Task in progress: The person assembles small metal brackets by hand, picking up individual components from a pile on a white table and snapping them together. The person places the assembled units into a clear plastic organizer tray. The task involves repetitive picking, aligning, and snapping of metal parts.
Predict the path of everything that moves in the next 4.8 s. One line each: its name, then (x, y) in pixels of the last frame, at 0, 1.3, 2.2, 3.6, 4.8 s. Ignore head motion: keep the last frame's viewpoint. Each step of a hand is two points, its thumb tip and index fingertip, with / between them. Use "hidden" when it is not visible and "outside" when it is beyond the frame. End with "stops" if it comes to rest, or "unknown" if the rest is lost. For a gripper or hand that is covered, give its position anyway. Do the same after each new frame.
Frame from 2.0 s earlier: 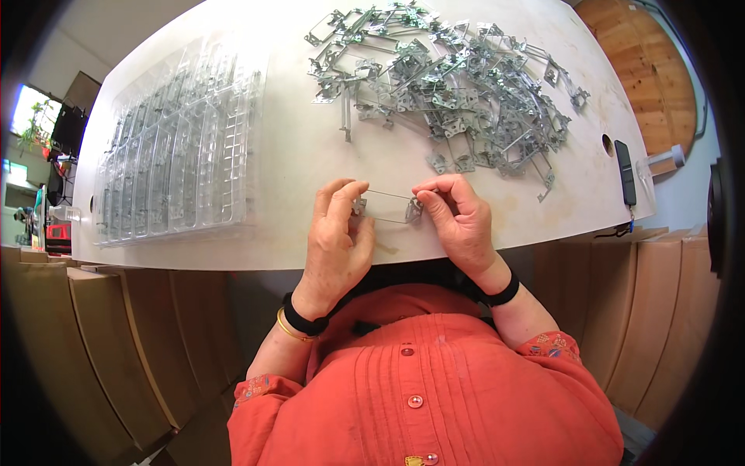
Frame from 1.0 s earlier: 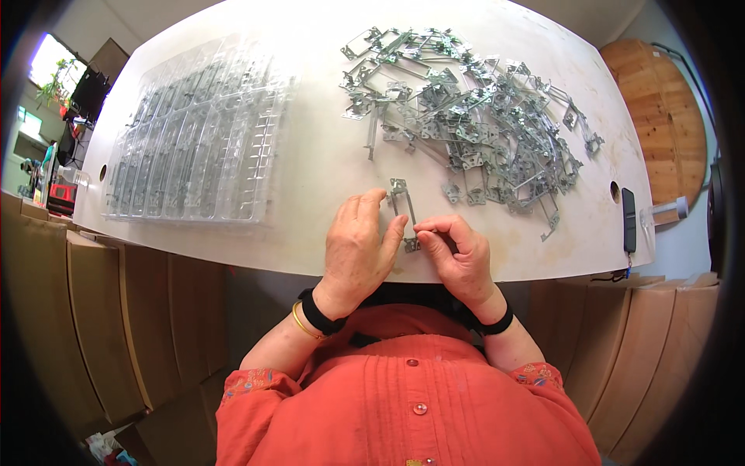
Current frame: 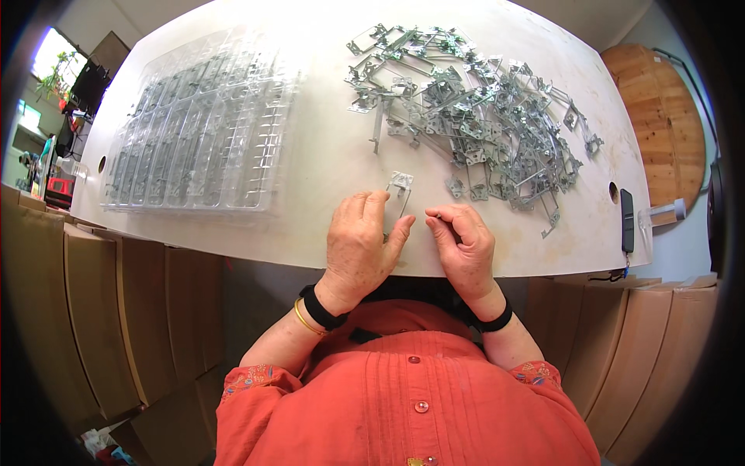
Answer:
metal bracket with two thin rails: (395, 206) (407, 237) (409, 238) (397, 240) (397, 240)
left hand: (403, 217)/(387, 195) (401, 250)/(405, 215) (401, 252)/(408, 218) (394, 250)/(396, 219) (393, 249)/(396, 219)

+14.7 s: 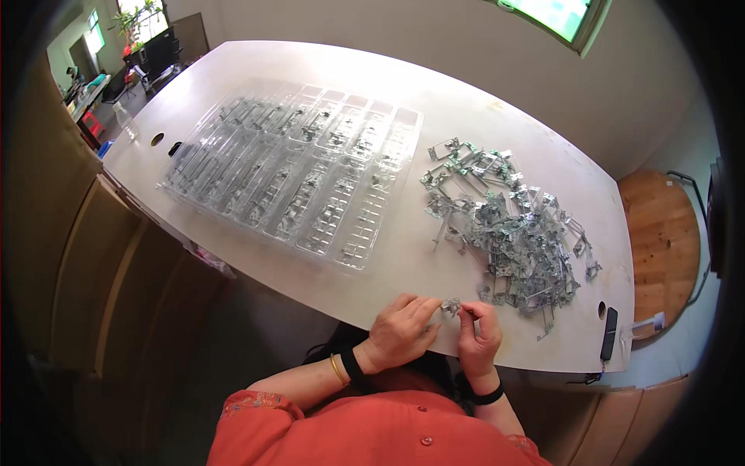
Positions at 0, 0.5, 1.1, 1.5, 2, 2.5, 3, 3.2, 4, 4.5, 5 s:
metal bracket with two thin rails: (440, 315) (451, 310) (455, 291) (427, 306) (415, 310) (414, 311) (418, 309) (414, 309) (410, 301) (318, 195) (326, 124)
small metal pin: (461, 306) (459, 310) (475, 312) (469, 314) (470, 313) (469, 313) (467, 314) (467, 316) (480, 325) stops
left hand: (434, 324)/(440, 299) (441, 322)/(446, 298) (447, 307)/(451, 279) (436, 314)/(433, 281) (413, 321)/(407, 303) (407, 324)/(403, 307) (402, 320)/(402, 309) (400, 317)/(399, 308) (388, 305)/(387, 302) (317, 172)/(309, 179) (312, 120)/(303, 125)
right hand: (459, 311)/(463, 307) (460, 313)/(464, 308) (477, 313)/(481, 309) (473, 313)/(477, 310) (472, 312)/(476, 309) (472, 312)/(476, 309) (471, 314)/(475, 310) (470, 315)/(475, 311) (486, 323)/(488, 319) stops

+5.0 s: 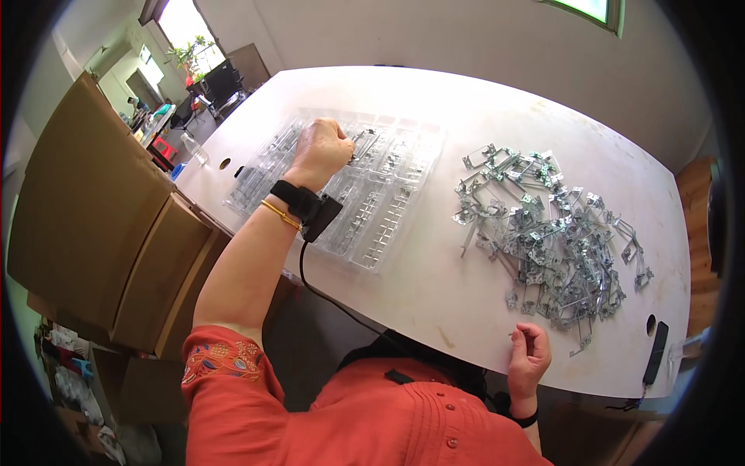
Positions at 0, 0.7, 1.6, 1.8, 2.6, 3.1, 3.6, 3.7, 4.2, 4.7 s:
small metal pin: (511, 333) (509, 336) (509, 336) (509, 337) (507, 337) (532, 349) (533, 348) (532, 347) (531, 343) (536, 340)
left hand: (345, 143)/(339, 147) (352, 144)/(348, 146) (355, 150)/(350, 149) (354, 151)/(350, 150) (470, 268)/(465, 254) (466, 271)/(455, 262) (469, 323)/(457, 317) (469, 332)/(454, 327) (474, 346)/(453, 347) (479, 348)/(457, 350)
right hand: (515, 332)/(518, 329) (513, 335)/(517, 332) (514, 335)/(517, 332) (515, 335)/(517, 331) (511, 338)/(515, 334) (533, 350)/(539, 346) (531, 352)/(538, 349) (529, 351)/(537, 347) (531, 345)/(537, 342) (534, 343)/(540, 340)

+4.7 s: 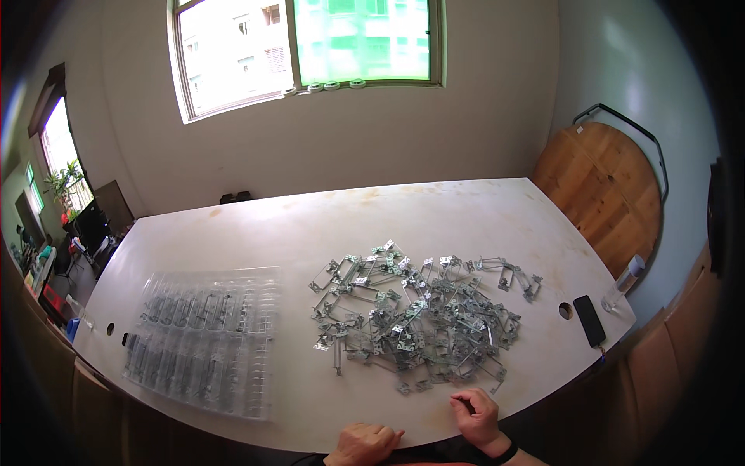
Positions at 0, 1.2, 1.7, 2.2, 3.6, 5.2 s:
left hand: (402, 431)/(383, 441) (404, 432)/(387, 440) (404, 431)/(388, 441) (403, 431)/(390, 439) (401, 433)/(382, 442) (356, 384)/(340, 367)

